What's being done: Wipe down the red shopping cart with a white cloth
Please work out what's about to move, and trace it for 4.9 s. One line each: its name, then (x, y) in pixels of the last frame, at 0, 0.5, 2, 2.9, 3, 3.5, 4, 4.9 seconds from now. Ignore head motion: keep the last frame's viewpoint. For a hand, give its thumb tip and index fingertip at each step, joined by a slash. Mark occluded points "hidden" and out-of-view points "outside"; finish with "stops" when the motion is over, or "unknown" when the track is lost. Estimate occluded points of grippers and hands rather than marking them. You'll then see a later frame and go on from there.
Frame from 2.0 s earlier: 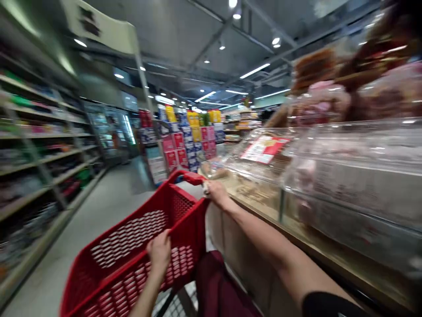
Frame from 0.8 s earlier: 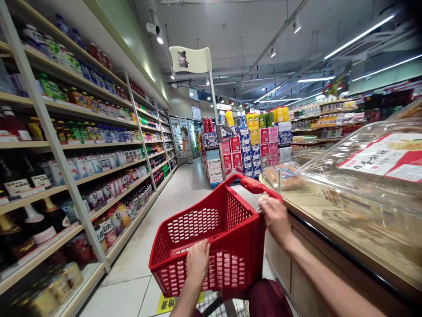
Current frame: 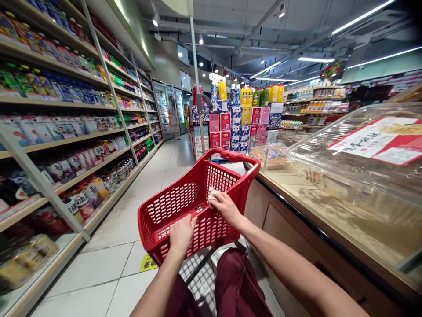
red shopping cart: (196, 210) (195, 204) (190, 201) (191, 202) (192, 202) (190, 202) (192, 201) (199, 201)
white cloth: (213, 195) hidden (191, 219) (194, 222) (191, 234) (203, 201) (202, 206) (212, 207)
left hand: (194, 219)/(191, 219) (183, 223)/(180, 221) (174, 234)/(180, 232) (173, 226)/(178, 227) (173, 226)/(178, 228) (172, 227)/(178, 229) (182, 230)/(185, 222) (196, 237)/(189, 227)

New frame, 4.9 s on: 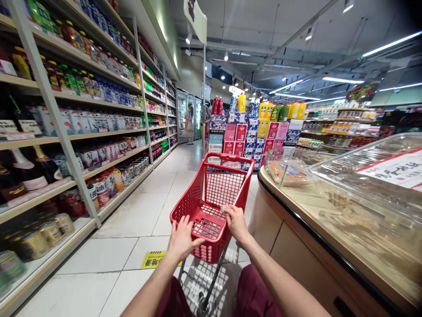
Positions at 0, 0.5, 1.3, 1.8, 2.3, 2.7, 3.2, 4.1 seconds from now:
white cloth: (226, 212) (234, 227) (220, 228) (212, 232) (211, 231) (220, 232) (221, 231) (223, 250)
left hand: (207, 239)/(201, 228) (201, 235)/(199, 226) (196, 242)/(205, 224) (195, 243)/(204, 224) (191, 243)/(198, 224) (218, 239)/(216, 232) (213, 232)/(219, 232) (225, 245)/(226, 232)
right hand: (228, 215)/(222, 213) (238, 229)/(233, 218) (223, 230)/(219, 218) (211, 239)/(209, 227) (214, 238)/(207, 231) (227, 229)/(226, 218) (222, 243)/(219, 230) (233, 223)/(230, 221)

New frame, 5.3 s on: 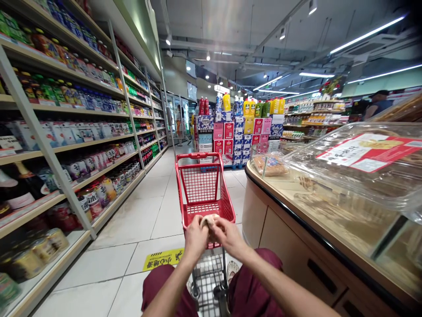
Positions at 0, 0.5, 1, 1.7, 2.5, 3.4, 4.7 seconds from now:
white cloth: (209, 225) (215, 225) (226, 220) (199, 225) (206, 223) (216, 222) (226, 217)
left hand: (207, 226)/(209, 222) (190, 233)/(191, 218) (186, 242)/(190, 222) (180, 242)/(190, 223) (185, 246)/(190, 224) (186, 246)/(191, 224) (190, 245)/(194, 224)
right hand: (213, 226)/(212, 225) (215, 225)/(208, 216) (218, 236)/(215, 223) (200, 230)/(196, 223) (206, 233)/(202, 222) (216, 229)/(209, 221) (222, 227)/(216, 216)

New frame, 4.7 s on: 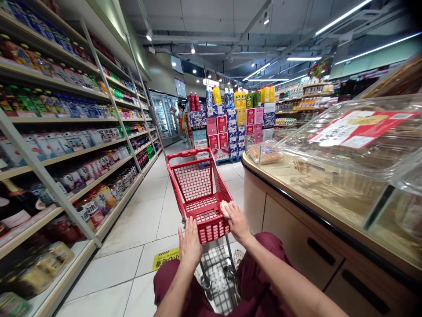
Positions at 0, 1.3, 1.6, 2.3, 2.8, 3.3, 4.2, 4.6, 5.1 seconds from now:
white cloth: (226, 209) (207, 217) (213, 215) (222, 210) (206, 217) (222, 210) (216, 214) (210, 217) (211, 215)
left hand: (193, 241)/(195, 220) (193, 242)/(193, 221) (192, 241)/(193, 221) (191, 241)/(194, 220) (191, 241)/(193, 221) (188, 245)/(186, 223) (191, 241)/(192, 221) stops
right hand: (222, 219)/(216, 209) (216, 225)/(207, 214) (216, 225)/(209, 213) (220, 222)/(213, 210) (215, 225)/(207, 214) (221, 222)/(213, 211) (219, 222)/(211, 211) (217, 224)/(208, 213) (216, 225)/(208, 214)

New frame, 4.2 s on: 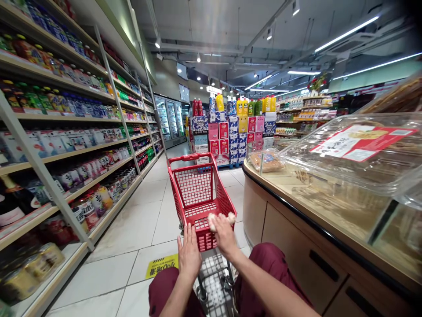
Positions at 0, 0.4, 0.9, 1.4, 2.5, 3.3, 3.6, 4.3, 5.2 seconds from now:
red shopping cart: (201, 203) (201, 202) (201, 201) (201, 202) (207, 199) (207, 200) (201, 204) (193, 214) (199, 212)
white cloth: (218, 220) (211, 223) (212, 222) (226, 215) (230, 215) (243, 216) (251, 208) (232, 201) (183, 205)
left hand: (191, 248)/(193, 226) (193, 248)/(194, 226) (193, 249)/(195, 227) (192, 249)/(196, 226) (214, 239)/(218, 221) (211, 220)/(213, 204) (200, 216)/(202, 200) (190, 225)/(192, 206) (159, 220)/(170, 207)
right hand: (221, 228)/(213, 217) (218, 230)/(210, 219) (218, 231)/(209, 220) (224, 228)/(216, 216) (233, 223)/(225, 214) (243, 221)/(236, 212) (250, 214)/(244, 208) (226, 210)/(220, 201) (190, 212)/(183, 202)

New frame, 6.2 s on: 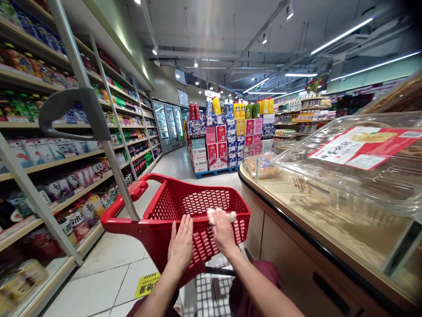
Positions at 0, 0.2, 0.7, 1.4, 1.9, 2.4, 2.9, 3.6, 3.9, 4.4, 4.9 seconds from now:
red shopping cart: (187, 222) (187, 221) (186, 222) (184, 229) (182, 231) (177, 236) (181, 234) (189, 227) stops
white cloth: (218, 216) (237, 210) (225, 214) (175, 224) (135, 219) (130, 210) (148, 240) (177, 224) (195, 219) (220, 231) (239, 237)
left hand: (184, 239)/(190, 219) (190, 238)/(196, 220) (193, 237)/(198, 220) (126, 245)/(127, 221) (104, 241)/(106, 216) (97, 237)/(89, 215) (111, 256)/(109, 230) (158, 250)/(162, 226) (176, 250)/(182, 230) (201, 244)/(209, 227) (216, 243)/(223, 226)
right hand: (222, 223)/(217, 210) (230, 221)/(225, 208) (228, 223)/(224, 209) (177, 233)/(170, 218) (140, 216)/(135, 208) (124, 221)/(109, 219) (143, 263)/(131, 262) (179, 241)/(170, 235) (197, 240)/(189, 233) (220, 236)/(214, 230) (240, 233)/(234, 225)

